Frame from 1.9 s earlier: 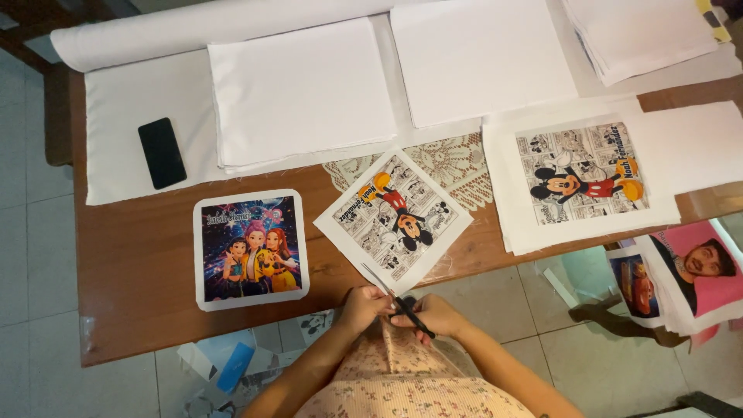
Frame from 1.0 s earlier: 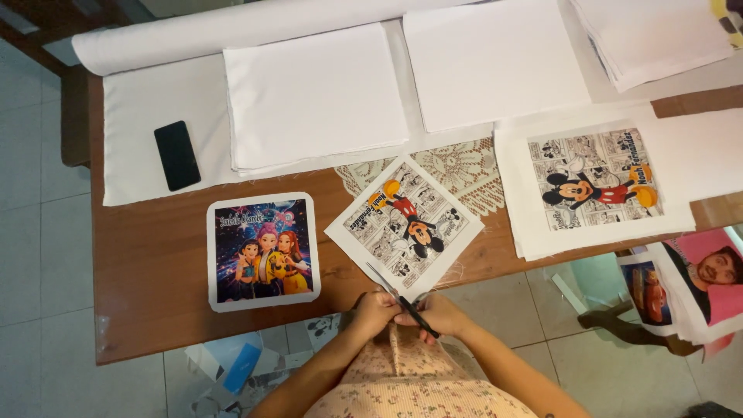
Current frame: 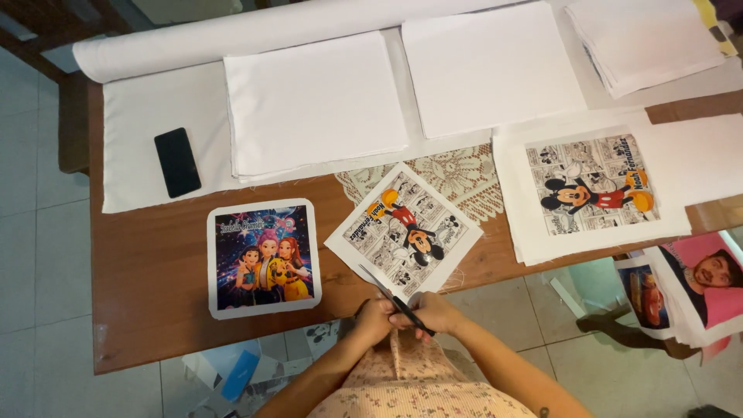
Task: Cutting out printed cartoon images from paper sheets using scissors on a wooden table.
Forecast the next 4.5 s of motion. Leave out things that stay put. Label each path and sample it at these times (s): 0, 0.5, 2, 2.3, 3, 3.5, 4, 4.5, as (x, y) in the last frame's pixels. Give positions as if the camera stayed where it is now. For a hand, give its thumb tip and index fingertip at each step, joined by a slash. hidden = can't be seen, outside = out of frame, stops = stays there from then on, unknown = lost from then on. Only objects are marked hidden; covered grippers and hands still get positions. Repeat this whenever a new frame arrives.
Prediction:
black-handled scissors: (395, 300) (391, 298) (379, 290) (374, 288) (371, 284) (366, 281) (362, 278) (355, 275)
right hand: (394, 323)/(404, 328) (389, 321)/(402, 326) (377, 312)/(395, 319) (369, 307)/(395, 318) (367, 304)/(390, 311) (364, 302)/(387, 304) (360, 300)/(383, 305) (354, 297)/(377, 301)

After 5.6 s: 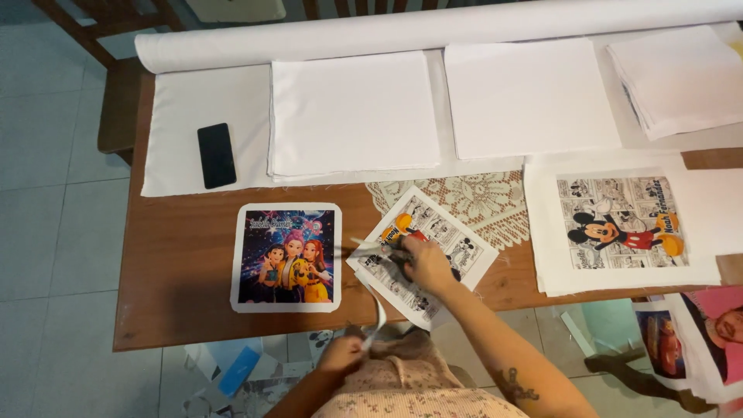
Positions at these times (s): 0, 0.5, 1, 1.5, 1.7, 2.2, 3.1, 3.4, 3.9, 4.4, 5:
black-handled scissors: (387, 251) (415, 234) (469, 227) (470, 342) (452, 346) (436, 343) (431, 342) (430, 343) (429, 342) (430, 339) (430, 336)
Mickey Mouse printed sheet: (421, 254) (423, 249) (428, 244) (435, 239) stops
left hand: (368, 354)/(368, 358) (282, 374)/(280, 388) (399, 316)/(401, 294) (386, 297)/(384, 278) (391, 299)/(392, 278) (401, 299)/(405, 311) (411, 304)/(410, 312) (413, 305)/(411, 314) (412, 305)/(411, 312) (413, 307)/(412, 314) (413, 311)/(409, 314)
right hand: (404, 256)/(398, 255) (435, 249)/(441, 223) (449, 246)/(468, 251) (467, 363)/(470, 380) (455, 365)/(463, 381) (427, 360)/(451, 374) (417, 358)/(443, 372) (416, 359)/(445, 371) (415, 359)/(445, 373) (415, 354)/(446, 368) (413, 350)/(433, 363)

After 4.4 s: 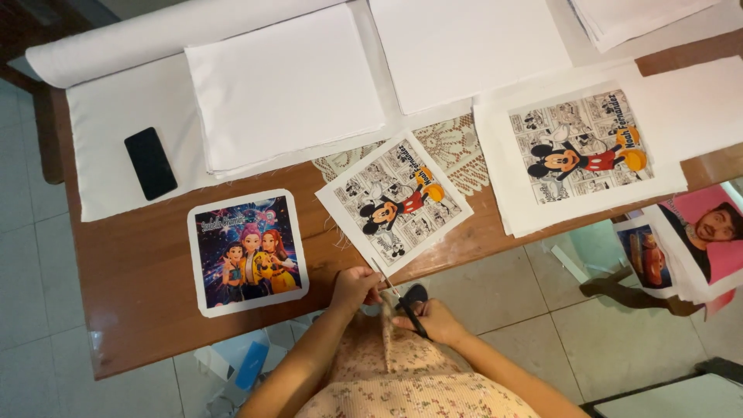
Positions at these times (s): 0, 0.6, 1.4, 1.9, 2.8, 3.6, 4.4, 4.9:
black-handled scissors: (403, 303) (402, 301) (396, 293) (392, 289) (388, 284) (382, 277) (374, 273) (370, 268)
left hand: (381, 275)/(382, 283) (383, 280)/(380, 283) (385, 285)/(384, 288) (383, 287)/(386, 289) (386, 291)/(388, 288) (385, 298)/(389, 297) (381, 296)/(380, 308) (384, 295)/(388, 300)
right hand: (391, 321)/(423, 328) (387, 318)/(408, 326) (380, 313)/(403, 321) (379, 310)/(401, 318) (384, 303)/(396, 309) (379, 298)/(391, 305) (379, 294)/(386, 301) (363, 288)/(381, 292)

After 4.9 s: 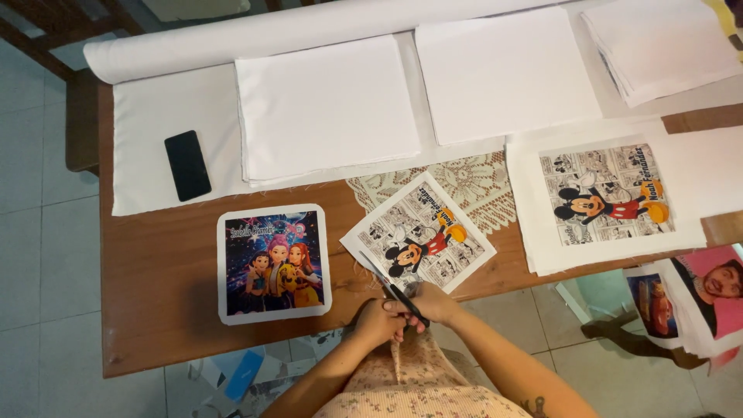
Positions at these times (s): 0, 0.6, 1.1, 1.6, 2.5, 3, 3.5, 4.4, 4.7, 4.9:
black-handled scissors: (394, 290) (387, 283) (382, 279) (378, 275) (372, 270) (366, 265) (362, 262) (466, 254) (479, 277) (493, 289)
left hand: (402, 319)/(406, 324) (408, 317)/(409, 324) (410, 317)/(410, 323) (410, 316)/(408, 325) (407, 318)/(405, 327) (407, 319)/(408, 330) (408, 320)/(406, 331) (317, 348)/(321, 339) (382, 310)/(423, 295) (395, 317)/(423, 309)
right hand: (385, 310)/(402, 316) (377, 302)/(399, 313) (372, 295)/(394, 308) (368, 290)/(393, 306) (363, 287)/(390, 300) (356, 282)/(387, 295) (355, 280)/(386, 290) (450, 268)/(461, 282) (462, 285)/(467, 301) (473, 296)/(477, 311)

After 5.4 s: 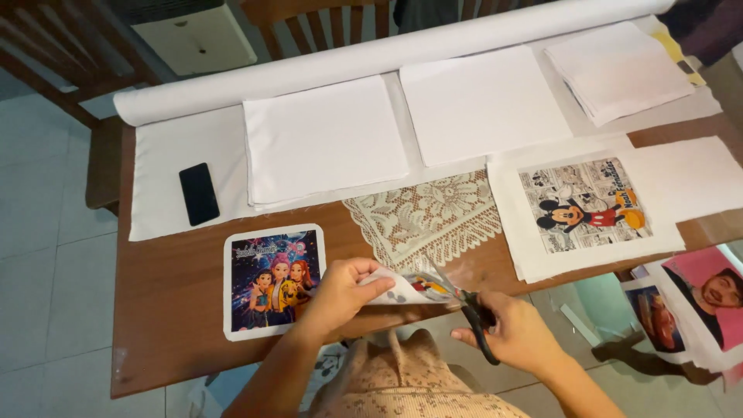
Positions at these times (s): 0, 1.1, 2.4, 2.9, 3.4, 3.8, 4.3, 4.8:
black-handled scissors: (462, 300) (445, 312) (443, 320) (442, 318) (445, 289) (505, 273) (492, 303) (444, 317)
Mickey Mouse printed sheet: (404, 288) (389, 338) (385, 347) (388, 345) (392, 342) (419, 319) (394, 311) (394, 350)
left hand: (394, 283)/(392, 284) (408, 317)/(414, 308) (404, 331)/(403, 324) (409, 330)/(407, 327) (416, 327)/(412, 324) (380, 346)/(384, 334) (379, 298)/(383, 305) (404, 329)/(417, 327)
right hand: (454, 335)/(486, 324) (449, 354)/(489, 331) (460, 361)/(497, 340) (457, 366)/(492, 339) (436, 337)/(441, 325) (471, 307)/(490, 311) (481, 336)/(494, 319) (447, 371)/(475, 335)

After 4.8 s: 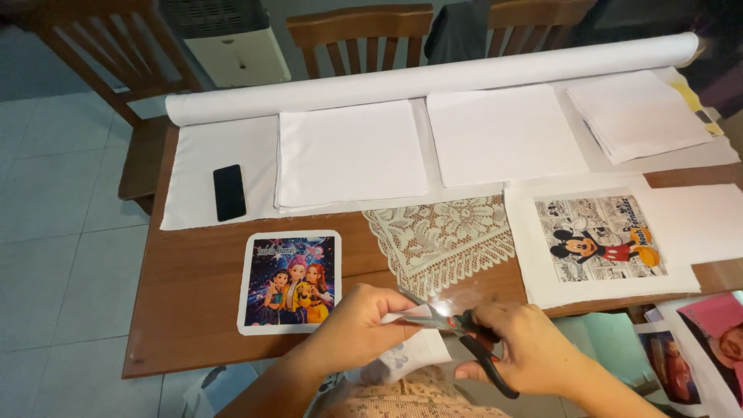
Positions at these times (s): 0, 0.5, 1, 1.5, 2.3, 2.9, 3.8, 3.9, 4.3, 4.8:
black-handled scissors: (455, 324) (456, 326) (462, 330) (463, 329) (463, 332) (458, 327) (575, 275) (538, 293) (469, 322) (460, 320)
Mickey Mouse printed sheet: (406, 348) (406, 352) (405, 355) (404, 352) (411, 354) (416, 357) (456, 303) (446, 304) (409, 344) (410, 347)
left hand: (418, 327)/(431, 326) (422, 326)/(432, 326) (419, 334)/(426, 322) (415, 328)/(419, 321) (424, 333)/(423, 330) (430, 334)/(421, 339) (384, 298)/(390, 294) (391, 291)/(397, 282) (432, 312)/(440, 312) (430, 323)/(434, 319)
right hand: (455, 375)/(485, 344) (459, 370)/(496, 348) (474, 372)/(511, 351) (474, 372)/(514, 350) (479, 369)/(516, 347) (474, 358)/(510, 345) (532, 303)/(545, 313) (512, 321)/(522, 323) (470, 368)/(496, 336) (460, 364)/(493, 338)

